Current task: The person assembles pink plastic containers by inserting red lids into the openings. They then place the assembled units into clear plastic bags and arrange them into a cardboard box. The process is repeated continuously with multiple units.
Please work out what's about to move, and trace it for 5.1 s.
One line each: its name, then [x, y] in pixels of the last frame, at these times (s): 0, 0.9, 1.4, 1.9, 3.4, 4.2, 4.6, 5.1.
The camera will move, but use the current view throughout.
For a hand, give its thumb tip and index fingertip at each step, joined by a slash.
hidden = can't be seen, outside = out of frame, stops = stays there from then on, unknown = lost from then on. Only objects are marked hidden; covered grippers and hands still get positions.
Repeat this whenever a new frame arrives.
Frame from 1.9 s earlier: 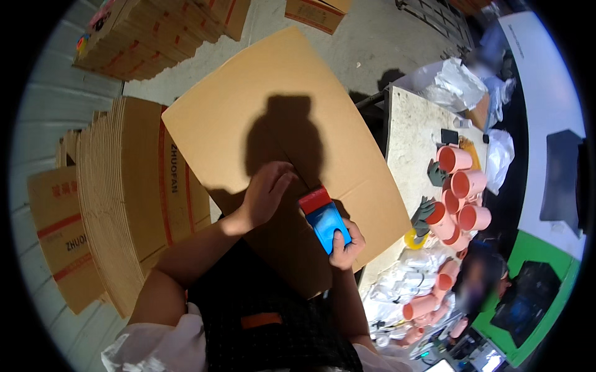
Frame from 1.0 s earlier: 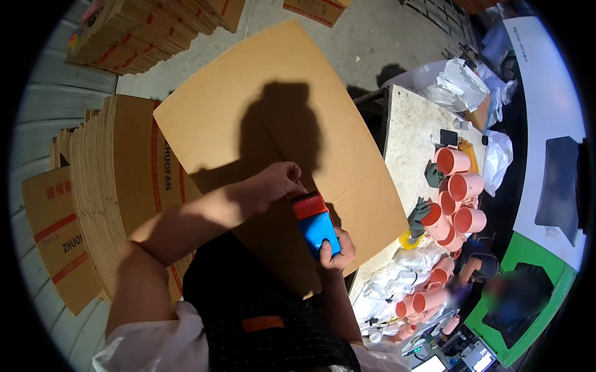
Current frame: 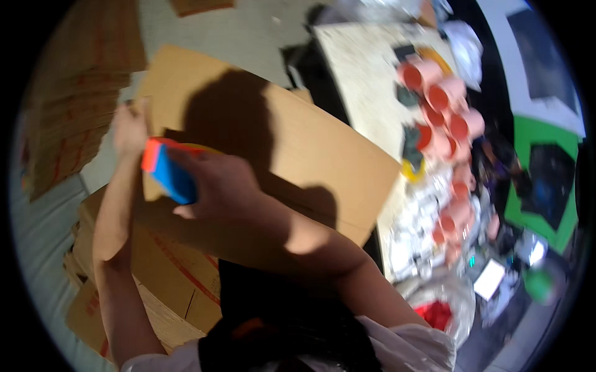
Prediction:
large cardboard box: [265, 163] [252, 179] [288, 274] [289, 233] [448, 200] stops
blue and red tape dispenser: [172, 170] [389, 178] [393, 173] stops
pink flask shell: hidden [456, 214] [456, 214] [456, 214] [457, 211] [440, 235] stops
pink flask shell: hidden hidden [459, 249] [459, 249] [455, 232] [444, 244] stops
pink flask shell: hidden hidden [455, 231] [455, 231] [455, 231] [455, 231] [457, 230] [456, 256]
purple glove: hidden hidden [462, 219] [462, 219] [462, 219] [462, 219] [462, 219] [446, 226]
left hand: [138, 102]/[127, 107] [119, 105]/[102, 115] [94, 213]/[93, 213] [153, 225]/[140, 226] [440, 208]/[448, 196] [454, 200]/[456, 192] [469, 206]/[466, 201] [454, 211]/[452, 207]
right hand: [188, 209]/[175, 154] [375, 190]/[390, 179] [351, 260]/[363, 246] [333, 203]/[332, 190] [434, 233]/[434, 230] [447, 242]/[445, 249] [457, 234]/[450, 235] [455, 265]/[448, 258]

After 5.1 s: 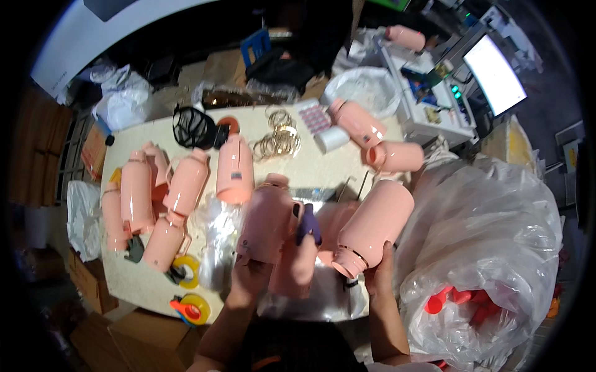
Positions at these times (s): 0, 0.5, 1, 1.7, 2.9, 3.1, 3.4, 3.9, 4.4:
pink flask shell: [267, 221] [259, 251] [253, 262] stops
pink flask shell: [374, 226] [380, 252] [378, 252] [376, 253] [371, 254] stops
pink flask shell: [235, 169] [235, 169] [235, 169] [235, 169] [235, 169] [237, 168] [227, 170] [203, 260] [189, 262]
pink flask shell: [358, 123] [358, 123] [358, 123] [358, 123] [358, 123] [358, 123] [352, 122] [362, 126] [262, 237]
purple glove: [308, 223] [326, 203] stops
left hand: [244, 246]/[250, 232] [240, 262]/[257, 249] [235, 284]/[256, 279] [232, 277]/[246, 276] [207, 241]/[214, 243] [230, 195]/[240, 199] [221, 180]/[226, 178] [185, 283]/[193, 274] [175, 203]/[176, 207]
right hand: [386, 244]/[377, 235] [362, 272]/[400, 259] [363, 271]/[392, 255] [359, 271]/[390, 256] [325, 233]/[349, 210] [325, 201]/[345, 184] [369, 145]/[381, 145] [375, 136]/[374, 137] [319, 258]/[311, 255]

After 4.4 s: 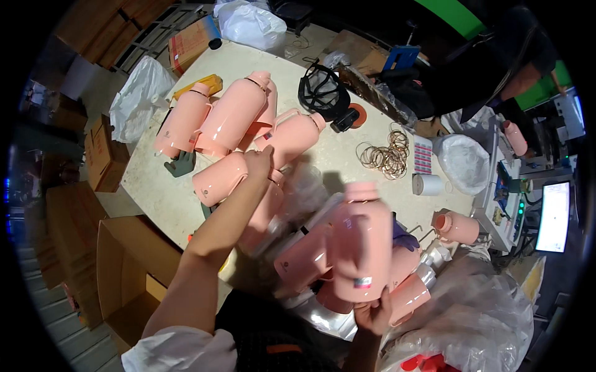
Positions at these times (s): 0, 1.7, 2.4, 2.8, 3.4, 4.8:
large cardboard box: [140, 279] [140, 279] [140, 279] [160, 301] [173, 332] [195, 342]
pink flask shell: [361, 244] [366, 311] [332, 361] [284, 346] [283, 335] [269, 343]
pink flask shell: [291, 138] [272, 241] stops
left hand: [266, 148]/[264, 151] [283, 324]/[286, 319] [176, 322]/[162, 326] [141, 308]/[136, 301] [202, 328]/[196, 322] [259, 328]/[259, 326]
right hand: [391, 287]/[385, 281] [362, 338]/[369, 323] outside [303, 363]/[309, 354] [304, 350]/[306, 343] [373, 359]/[386, 360]

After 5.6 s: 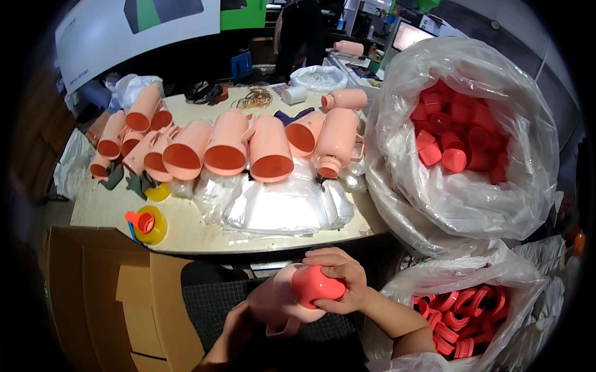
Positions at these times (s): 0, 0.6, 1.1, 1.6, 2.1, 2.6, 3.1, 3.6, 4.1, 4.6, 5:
pink flask shell: [282, 299] [253, 275] [269, 303] [283, 298] [291, 300] [293, 314] [297, 316] [302, 303] [290, 311] stops
red cup-shaped cap: [317, 285] [303, 315] hidden hidden hidden hidden hidden hidden hidden hidden [253, 332]
red ring-shaped base lid: hidden hidden hidden [455, 317] [437, 304] [311, 292] [312, 291] [321, 286] stops
clear plastic bag: hidden hidden hidden hidden hidden hidden hidden hidden [292, 211] [309, 234] [308, 264]
left hand: [247, 298]/[259, 291] [200, 285]/[203, 255] [258, 292]/[256, 292] [255, 296]/[253, 300] [255, 297]/[262, 296] [264, 316]/[265, 306] [280, 345]/[271, 323] [297, 296]/[303, 286] [290, 203]/[289, 209] [286, 232]/[292, 242] [273, 263]/[274, 257]
right hand: [313, 302]/[323, 272] [301, 295]/[289, 294] [436, 311]/[450, 310] [437, 323]/[451, 319] [448, 300]/[453, 292] [314, 324]/[310, 293] [309, 312]/[312, 287] [321, 286]/[315, 263] [312, 242]/[312, 248] [321, 249]/[320, 248] [344, 287]/[339, 288]

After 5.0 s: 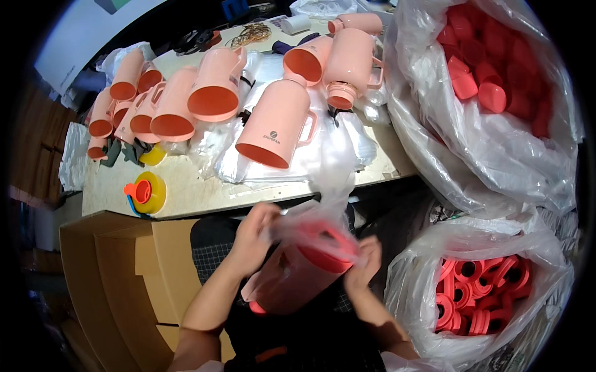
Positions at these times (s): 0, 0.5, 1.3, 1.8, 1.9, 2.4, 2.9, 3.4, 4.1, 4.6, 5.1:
pink flask shell: [277, 121] [277, 121] [263, 124] [303, 285] [302, 282] [303, 236] [276, 249] [277, 233] [266, 237] [306, 269] [297, 262]
pink flask shell: [298, 274] [157, 290] hidden hidden hidden hidden hidden hidden hidden hidden hidden
red cup-shaped cap: [255, 306] [187, 342] hidden hidden hidden hidden hidden hidden hidden hidden hidden
red cup-shaped cap: [492, 97] [492, 97] [492, 97] [492, 97] [494, 96] [400, 192] [347, 235] [334, 269] hidden hidden hidden
red ring-shaped base lid: [326, 245] [127, 248] hidden hidden hidden hidden hidden hidden hidden hidden hidden
red ring-shaped base lid: hidden hidden hidden hidden hidden hidden hidden [448, 328] [448, 328] [441, 298] [462, 261]
clear plastic bag: [319, 219] [151, 273] hidden hidden hidden hidden hidden hidden hidden hidden hidden
left hand: [276, 221]/[276, 214] [149, 322]/[136, 309] [162, 294]/[149, 280] [261, 264]/[266, 260] [256, 274]/[260, 263] [249, 240]/[262, 230] [232, 284]/[232, 279] [232, 258]/[206, 218] [220, 250]/[230, 247] [277, 273]/[276, 259] [256, 271]/[260, 267]
right hand: [363, 246]/[357, 246] [230, 350]/[214, 339] [292, 161]/[285, 156] [447, 112]/[467, 102] [483, 95]/[510, 92] [397, 206]/[404, 163] [351, 213]/[333, 218] [342, 248]/[319, 251] [406, 254]/[421, 234] [436, 282]/[449, 278] [457, 269]/[479, 253]

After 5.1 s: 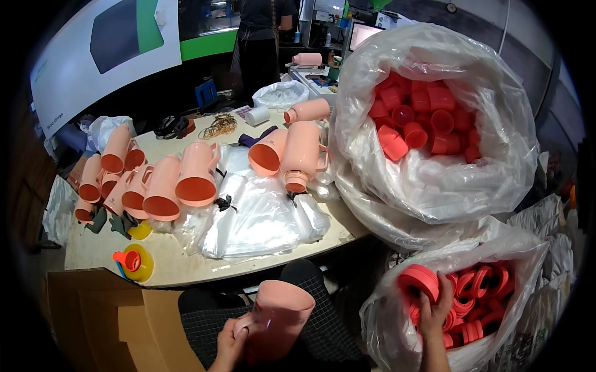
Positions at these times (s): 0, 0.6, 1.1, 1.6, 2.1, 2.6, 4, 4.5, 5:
pink flask shell: [277, 319] [285, 323] [284, 332] [290, 325] [286, 334] [284, 331] [284, 331] [265, 327] outside
red ring-shaped base lid: [419, 284] [335, 285] [284, 306] [297, 298] [311, 309] [308, 306] [308, 306] [278, 298] [136, 353]
clear plastic bag: hidden hidden hidden [243, 222] [265, 214] [280, 215] [309, 247] [272, 312] [145, 370]
left hand: [242, 329]/[245, 326] [248, 332]/[248, 324] [254, 339]/[254, 327] [258, 349]/[258, 337] [269, 233]/[268, 232] [281, 239]/[286, 249] [279, 282]/[271, 276] [236, 346]/[222, 326] outside
right hand: [421, 294]/[437, 274] [343, 290]/[341, 277] [299, 335]/[288, 305] [306, 289]/[298, 260] [294, 301]/[291, 290] [286, 253]/[289, 250] [346, 254]/[350, 256] [291, 341]/[287, 331] outside

